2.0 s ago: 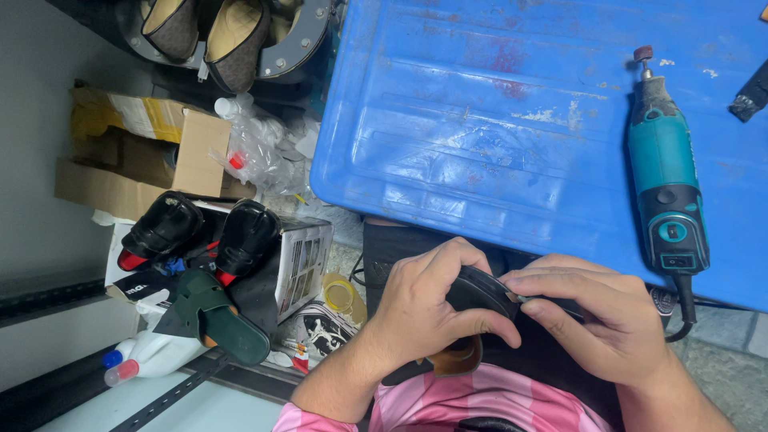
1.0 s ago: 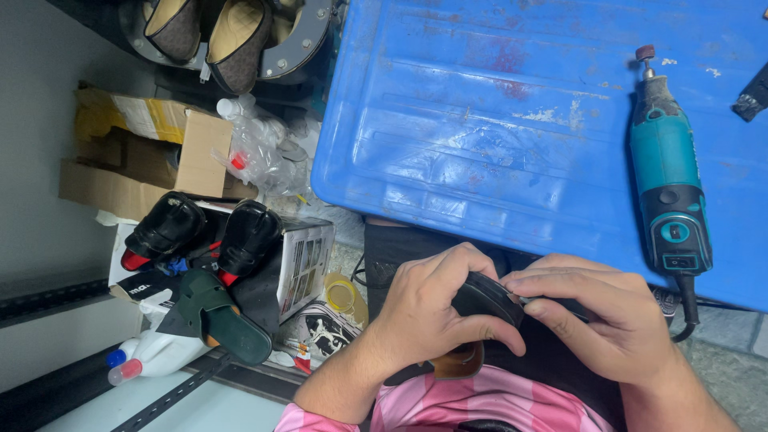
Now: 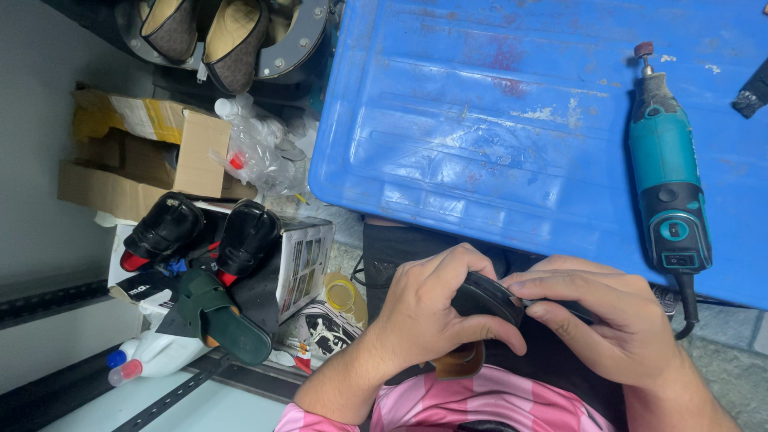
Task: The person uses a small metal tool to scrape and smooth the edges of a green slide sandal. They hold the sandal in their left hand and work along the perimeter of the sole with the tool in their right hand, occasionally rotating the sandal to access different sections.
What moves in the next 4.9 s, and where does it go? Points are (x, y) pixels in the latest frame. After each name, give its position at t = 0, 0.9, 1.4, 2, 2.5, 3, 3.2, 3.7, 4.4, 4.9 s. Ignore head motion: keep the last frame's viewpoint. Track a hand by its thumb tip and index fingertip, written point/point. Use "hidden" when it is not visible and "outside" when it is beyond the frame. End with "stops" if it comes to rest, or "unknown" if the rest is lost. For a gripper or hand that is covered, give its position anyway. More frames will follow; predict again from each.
green slide sandal: (482, 304) (484, 305) (487, 308) (480, 329) (489, 350) (493, 353) (495, 355) (497, 359) (504, 363) (507, 365)
small metal scraping tool: (562, 307) (563, 308) (566, 310) (570, 362) (577, 385) (580, 383) (581, 385) (582, 387) (584, 389) (588, 392)
left hand: (520, 339)/(481, 281) (523, 343)/(483, 284) (525, 349)/(489, 283) (506, 367)/(497, 318) (515, 389)/(507, 339) (520, 399)/(511, 343) (524, 406)/(512, 348) (523, 408)/(514, 349) (528, 418)/(513, 353) (534, 423)/(518, 357)
right hand: (537, 307)/(522, 290) (537, 307)/(521, 288) (541, 309)/(525, 288) (538, 354)/(528, 327) (547, 373)/(537, 350) (548, 373)/(541, 351) (550, 376)/(543, 353) (549, 379)/(542, 357) (553, 384)/(545, 359) (558, 388)/(549, 361)

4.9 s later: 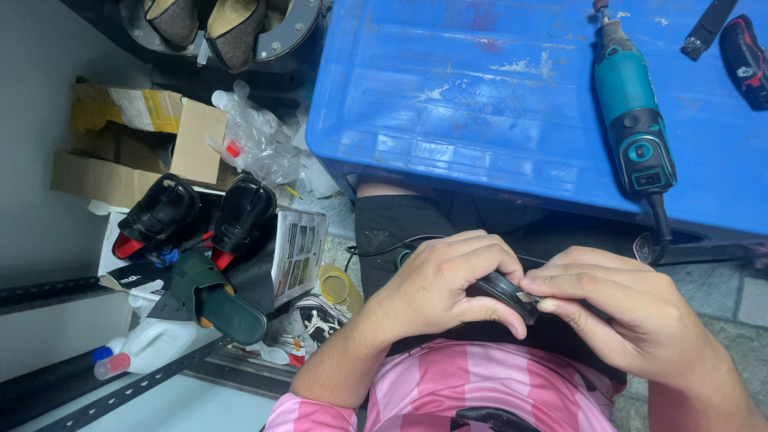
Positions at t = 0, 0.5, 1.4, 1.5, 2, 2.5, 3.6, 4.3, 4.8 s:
green slide sandal: (494, 289) (497, 291) (501, 294) (502, 294) (491, 290) (480, 282) (484, 287) stops
small metal scraping tool: (571, 304) (574, 304) (576, 305) (576, 305) (582, 292) (575, 306) (568, 304) (574, 309) (573, 309)
left hand: (522, 339)/(505, 282) (523, 341)/(505, 285) (529, 343)/(510, 286) (530, 343)/(511, 286) (514, 329)/(504, 285) (502, 318)/(495, 272) (507, 324)/(500, 280) stops
right hand: (544, 307)/(533, 278) (548, 310)/(535, 280) (550, 309)/(535, 280) (550, 311)/(534, 278) (561, 296)/(542, 273) (549, 308)/(546, 281) (539, 306)/(535, 279) (546, 311)/(539, 286) (545, 310)/(537, 286)

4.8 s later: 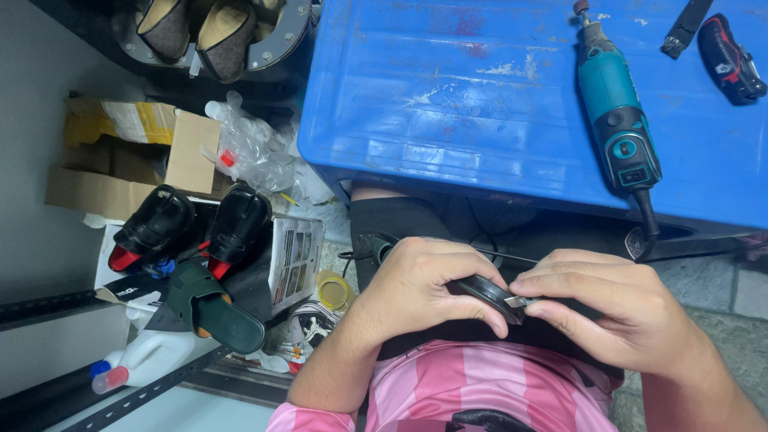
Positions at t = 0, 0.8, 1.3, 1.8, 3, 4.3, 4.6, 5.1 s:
green slide sandal: (479, 289) (482, 295) (486, 288) (452, 241) (416, 192) (395, 214) stops
small metal scraping tool: (562, 305) (572, 286) (576, 302) (617, 271) (539, 272) (535, 291) stops
left hand: (501, 326)/(496, 284) (504, 333)/(496, 289) (495, 311)/(486, 276) (517, 367)/(486, 338) (423, 208)/(421, 160) (404, 229)/(401, 167) (407, 229)/(404, 168) (413, 231)/(405, 169)
right hand: (534, 308)/(526, 283) (556, 287)/(536, 266) (522, 319)/(522, 282) (557, 257)/(567, 234) (532, 288)/(547, 265) (509, 294)/(520, 270) stops

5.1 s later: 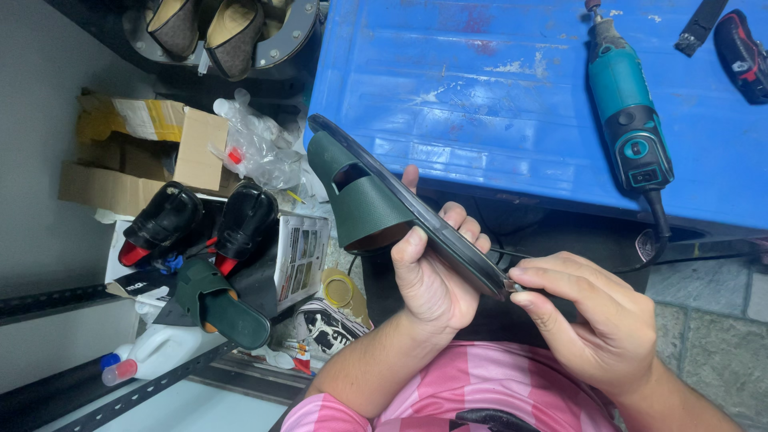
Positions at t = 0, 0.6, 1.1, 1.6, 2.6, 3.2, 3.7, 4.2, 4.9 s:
left hand: (418, 230)/(411, 169) (428, 234)/(417, 168) (419, 227)/(406, 165) (421, 235)/(400, 169) (436, 237)/(412, 166) (440, 238)/(415, 162) (444, 238)/(420, 161) (445, 241)/(421, 161) (446, 247)/(426, 168)

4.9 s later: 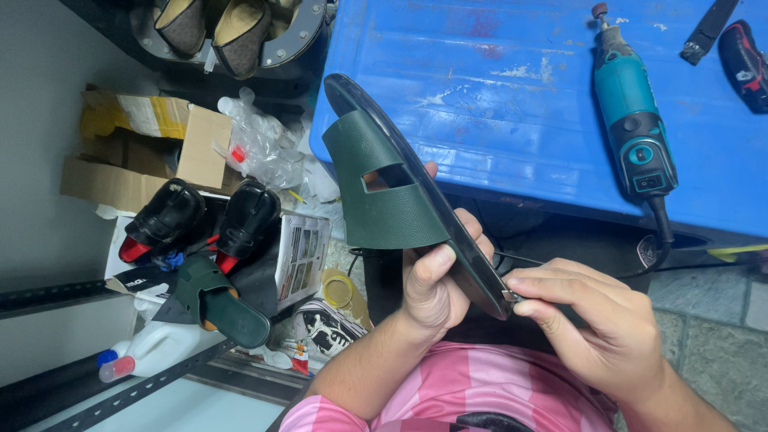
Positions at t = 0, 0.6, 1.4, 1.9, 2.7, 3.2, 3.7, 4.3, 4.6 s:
left hand: (449, 250)/(431, 170) (449, 252)/(431, 171) (453, 255)/(433, 171) (454, 258)/(435, 172) (453, 259)/(435, 172) (456, 261)/(456, 198) (457, 264)/(463, 237) stops

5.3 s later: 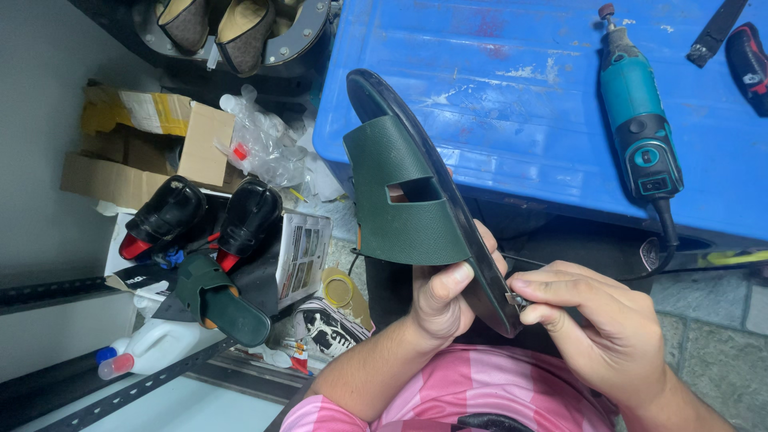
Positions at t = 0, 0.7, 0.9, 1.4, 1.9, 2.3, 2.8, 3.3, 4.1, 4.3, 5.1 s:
green slide sandal: (434, 209) (437, 207) (437, 207) (439, 208) (440, 205) (443, 205) (442, 206) (444, 207) (447, 209) stops
left hand: (468, 267)/(474, 245) (469, 268)/(475, 243) (469, 268)/(477, 241) (472, 269)/(478, 243) (470, 267)/(479, 247) (474, 266)/(485, 248) (478, 269)/(487, 249) (479, 274)/(491, 253) (478, 277)/(492, 258) (480, 278)/(494, 257) (482, 283)/(493, 261)

